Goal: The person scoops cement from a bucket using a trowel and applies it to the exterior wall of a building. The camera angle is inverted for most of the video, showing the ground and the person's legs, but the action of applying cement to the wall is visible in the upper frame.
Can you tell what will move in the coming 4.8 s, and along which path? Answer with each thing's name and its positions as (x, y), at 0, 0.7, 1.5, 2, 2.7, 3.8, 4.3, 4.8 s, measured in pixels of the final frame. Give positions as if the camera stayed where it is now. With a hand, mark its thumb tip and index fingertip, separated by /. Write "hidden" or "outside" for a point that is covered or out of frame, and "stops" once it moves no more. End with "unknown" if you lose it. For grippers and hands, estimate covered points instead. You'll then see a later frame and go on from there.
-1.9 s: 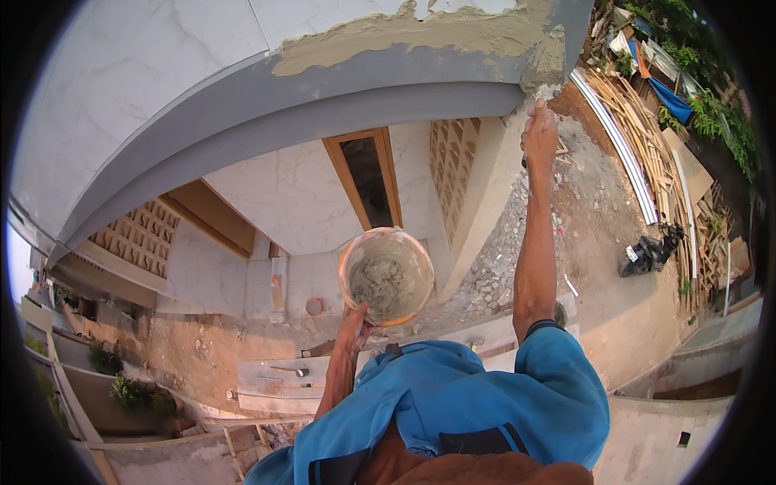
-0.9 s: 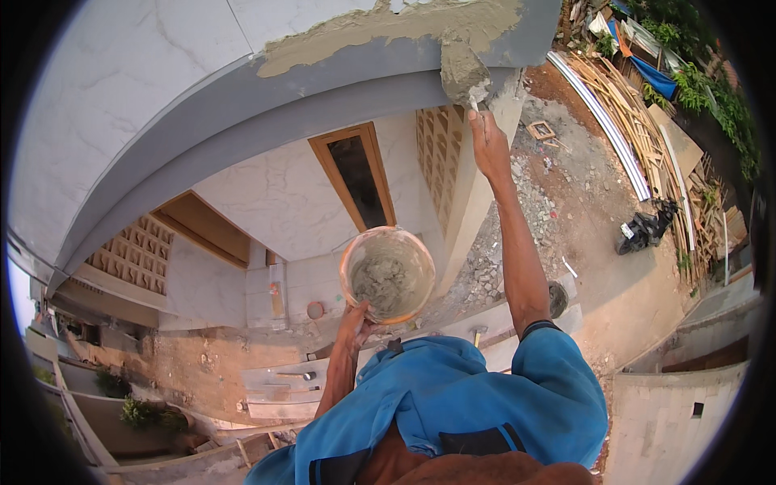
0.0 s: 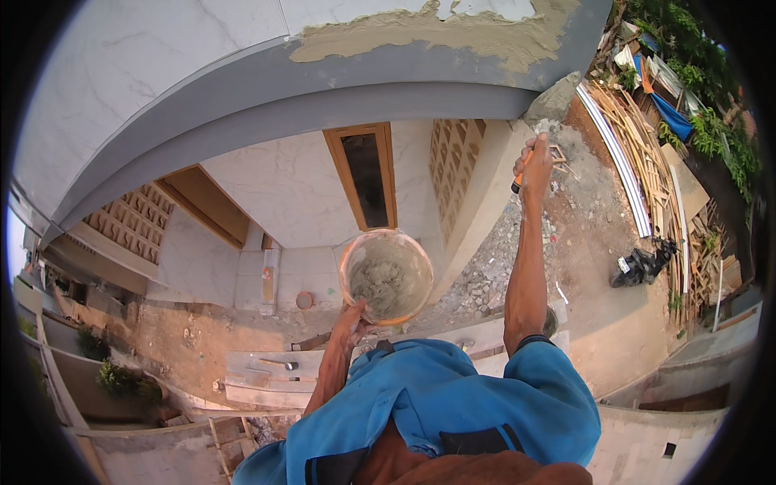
orange cement bucket: (386, 278) (381, 272) (378, 249) (357, 277) (378, 260) (405, 256) (400, 276) (389, 276)
trowel with orange and black handle: (547, 119) (481, 251) (432, 293) (585, 205) (471, 263) (478, 214) hidden hidden
left hand: (363, 301)/(366, 298) (357, 294)/(361, 297) (359, 272)/(364, 279) (347, 294)/(351, 297) (361, 290)/(347, 268) (383, 287)/(376, 270) (386, 303)/(381, 294) (381, 303)/(376, 297)
right hand: (544, 134)/(525, 145) (486, 250)/(478, 281) (448, 314)/(456, 333) (579, 240)/(568, 237) (506, 256)/(493, 244) (485, 250)/(491, 234) unknown

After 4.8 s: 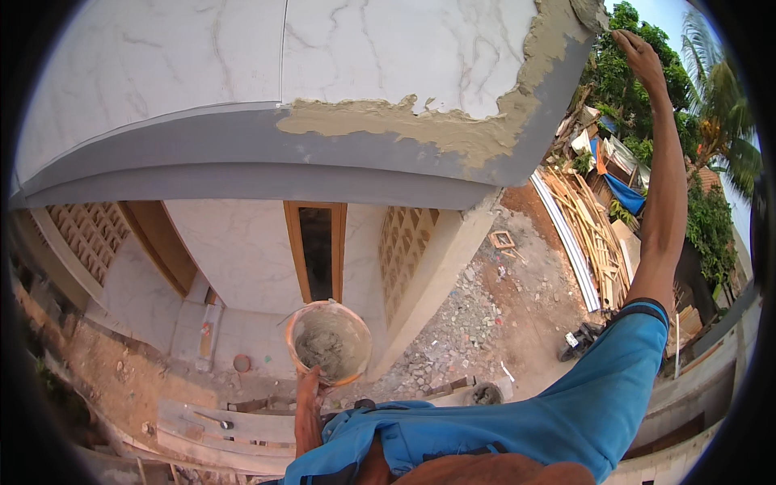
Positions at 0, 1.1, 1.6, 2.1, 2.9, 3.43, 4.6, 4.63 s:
orange cement bucket: (329, 343) (322, 364) (312, 361) (311, 355) (308, 358) (306, 356) (314, 358) (316, 358)
trowel with orange and black handle: (597, 22) (623, 62) (571, 124) (537, 58) (523, 68) (530, 134) (534, 153) (544, 143)
left hand: (319, 368)/(315, 362) (311, 387)/(311, 382) (300, 380)/(301, 379) (293, 372)/(298, 374) (290, 375)/(294, 375) (287, 369)/(292, 374) (295, 372)/(300, 372) (296, 373)/(300, 373)
right hand: (615, 35)/(617, 31) (627, 77)/(628, 82) (590, 141)/(583, 150) (524, 58)/(543, 62) (512, 65)/(532, 65) (504, 163)/(517, 155) (504, 182)/(517, 179) (513, 172)/(527, 170)

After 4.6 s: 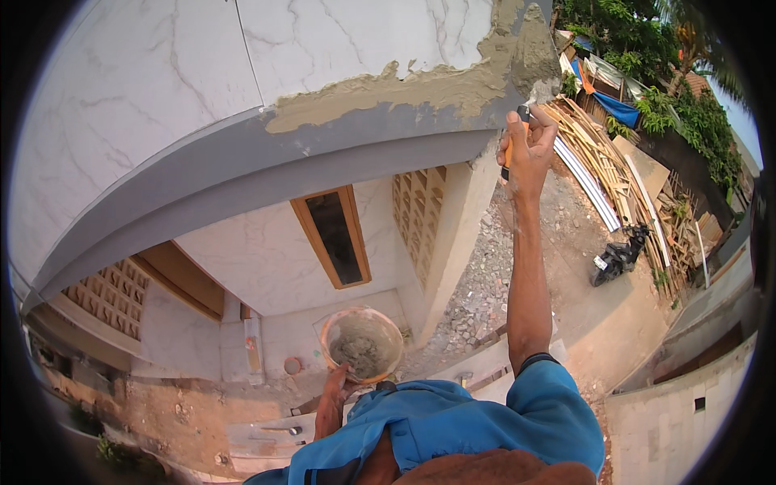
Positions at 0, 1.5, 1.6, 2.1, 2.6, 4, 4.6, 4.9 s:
orange cement bucket: (363, 344) (379, 342) (378, 343) (370, 351) (360, 352) (360, 354) (370, 349) (366, 354)
trowel with orange and black handle: (535, 80) outside outside outside outside outside outside outside
left hand: (348, 365)/(351, 363) (373, 364)/(377, 366) (370, 364)/(376, 365) (366, 372)/(369, 371) (353, 372)/(357, 373) (357, 375)/(359, 373) stops
right hand: (512, 116)/(523, 110) outside outside (592, 8)/(590, 2) outside outside outside outside

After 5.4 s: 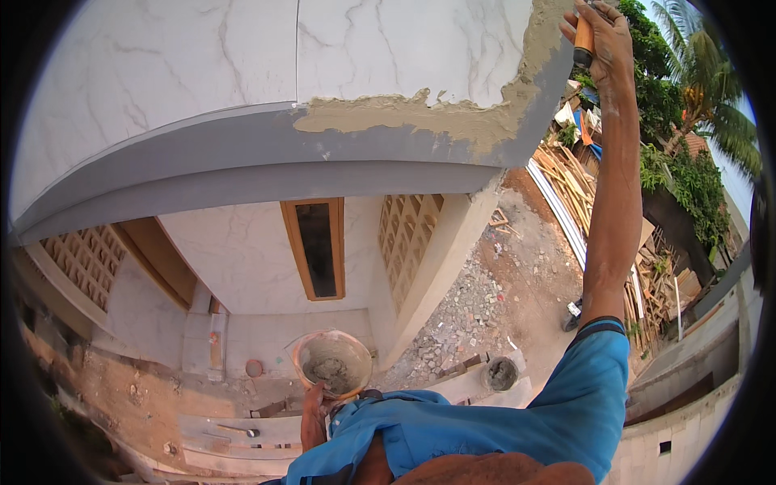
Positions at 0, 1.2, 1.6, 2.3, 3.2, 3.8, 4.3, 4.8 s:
orange cement bucket: (333, 365) (327, 366) (339, 367) (373, 356) (371, 352) (420, 381) (445, 387) (453, 400)
trowel with orange and black handle: (586, 17) (554, 98) (634, 17) hidden (419, 435) (429, 421) outside (395, 467)
left hand: (325, 384)/(326, 382) (315, 383)/(318, 384) (332, 383)/(334, 383) (364, 373)/(364, 373) (346, 361)/(350, 362) (404, 384)/(403, 389) (434, 393)/(429, 397) (444, 397)/(440, 395)
right hand: outside (534, 119)/(547, 117) (650, 41)/(651, 30) unknown

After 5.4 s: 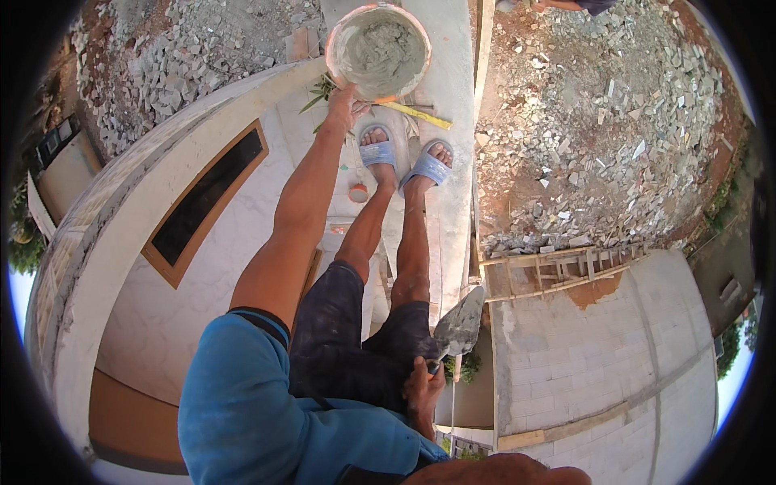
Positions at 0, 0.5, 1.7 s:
left hand: (355, 85)/(347, 88) outside unknown
right hand: (419, 360)/(423, 368) (411, 355)/(413, 362) outside

